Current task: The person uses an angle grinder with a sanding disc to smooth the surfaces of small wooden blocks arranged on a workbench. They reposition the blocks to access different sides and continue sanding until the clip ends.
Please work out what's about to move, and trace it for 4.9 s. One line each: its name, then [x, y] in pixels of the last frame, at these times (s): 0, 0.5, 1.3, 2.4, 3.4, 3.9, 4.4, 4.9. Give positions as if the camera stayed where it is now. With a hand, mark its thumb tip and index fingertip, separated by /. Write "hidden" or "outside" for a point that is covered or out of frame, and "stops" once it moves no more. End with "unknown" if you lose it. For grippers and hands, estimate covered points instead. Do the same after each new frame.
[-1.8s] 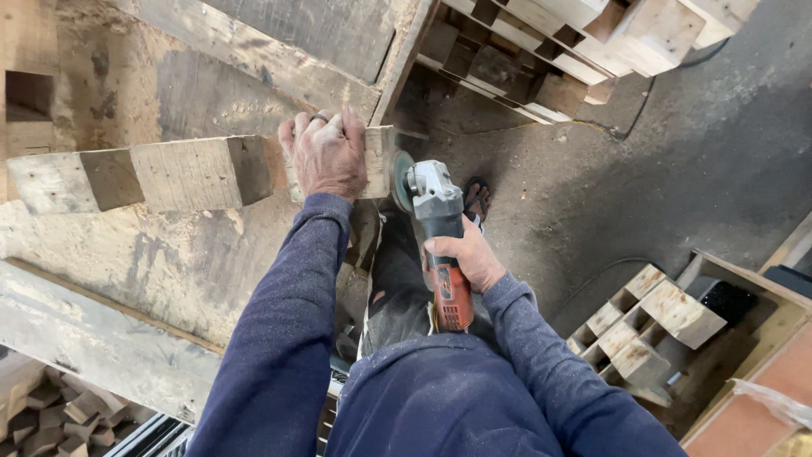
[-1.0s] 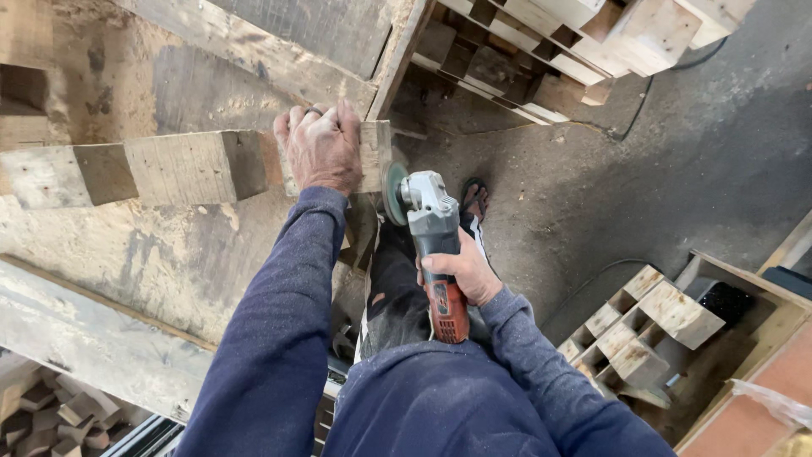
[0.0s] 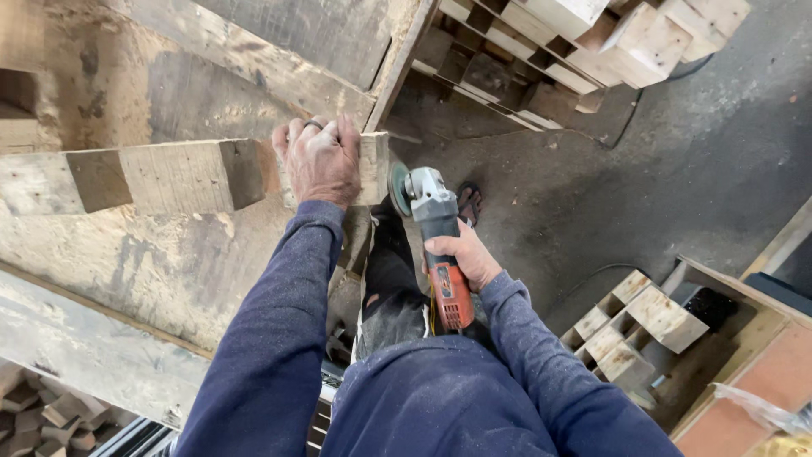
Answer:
orange and grey angle grinder: [440, 244] [438, 228] [433, 215] [430, 230] [432, 214] [430, 225] [431, 218] [432, 217]
left hand: [351, 115]/[345, 136] [349, 122]/[344, 140] [344, 124]/[341, 136] stops
right hand: [430, 243]/[430, 232] [429, 231]/[430, 220] [420, 209]/[418, 207] [419, 235]/[418, 216] [420, 222]/[419, 203] [422, 237]/[421, 216] [422, 224]/[423, 212] [423, 218]/[420, 214]

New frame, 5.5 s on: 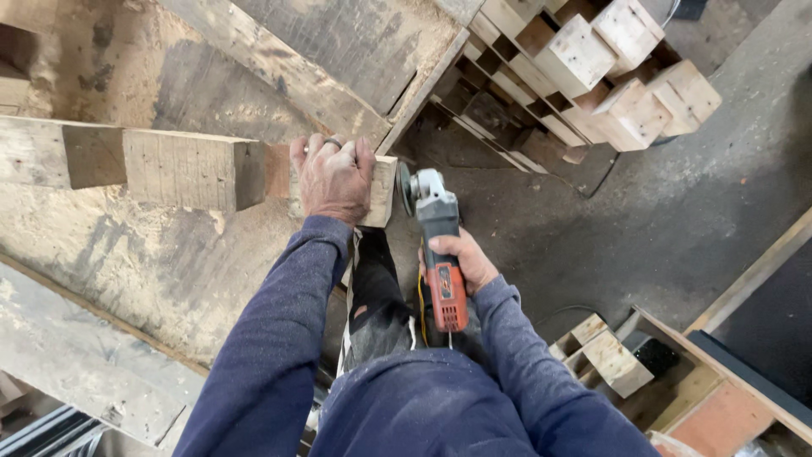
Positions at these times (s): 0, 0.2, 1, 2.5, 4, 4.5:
orange and grey angle grinder: [441, 248] [442, 249] [440, 262] [442, 230] [447, 236] [442, 254]
right hand: [433, 240]/[427, 236] [433, 239]/[429, 234] [432, 260]/[427, 240] [435, 227]/[429, 225] [440, 242]/[435, 226] [435, 249]/[429, 241]

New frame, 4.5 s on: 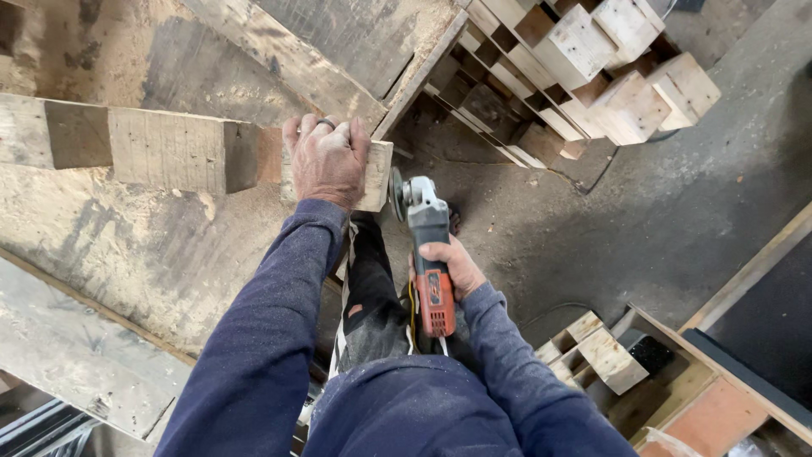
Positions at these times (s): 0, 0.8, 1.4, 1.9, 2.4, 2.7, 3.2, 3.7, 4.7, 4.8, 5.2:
orange and grey angle grinder: [431, 253] [430, 257] [427, 264] [436, 261] [495, 272] [449, 299] [391, 313] [383, 346] [496, 320] [516, 317] [520, 316]
wooden pallet runner with three blocks: [178, 150] [176, 151] [177, 152] [185, 156] [204, 233] [204, 233] [204, 233] [215, 255] [225, 227] [224, 206] [230, 248]
left hand: [360, 119]/[353, 138] [360, 120]/[352, 143] [360, 121]/[354, 141] [371, 128]/[361, 139] [438, 386]/[432, 330] [401, 397]/[390, 348] [318, 375]/[285, 310] [261, 285]/[250, 214] [176, 189]/[111, 220] [180, 183]/[121, 199] [298, 226]/[214, 194]
right hand: [424, 248]/[419, 240] [423, 257]/[418, 253] [418, 263]/[417, 252] [425, 259]/[426, 244] [499, 277]/[481, 256] [451, 306]/[443, 270] [385, 321]/[379, 292] [377, 365]/[370, 329] [494, 334]/[470, 300] [518, 337]/[501, 303] [521, 328]/[505, 304]

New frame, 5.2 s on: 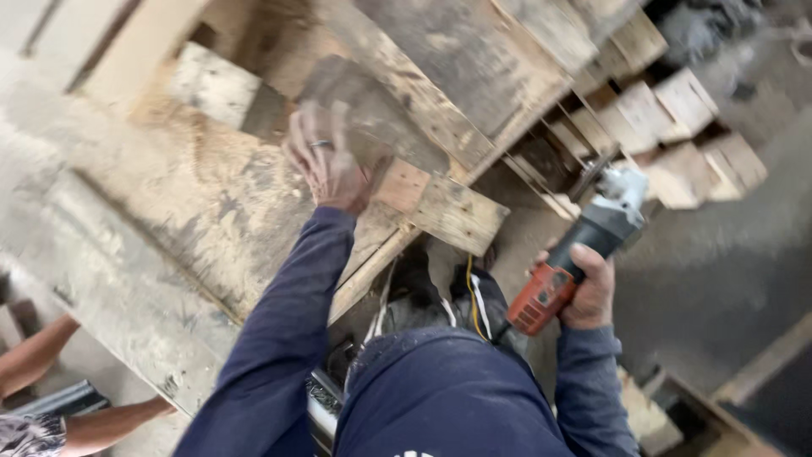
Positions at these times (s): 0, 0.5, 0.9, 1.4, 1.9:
orange and grey angle grinder: [579, 249] [567, 281] [556, 280] [561, 275] [505, 323]
wooden pallet runner with three blocks: [340, 150] [348, 142] [326, 163] [326, 163] [306, 161]
left hand: [396, 149]/[342, 102] [444, 222]/[475, 155] [449, 279]/[475, 201] [487, 348]/[515, 337] [496, 190]/[480, 184]
right hand: [580, 254]/[563, 242] [565, 280]/[551, 271] [553, 283]/[539, 272] [556, 276]/[539, 270] [499, 327]/[493, 310]

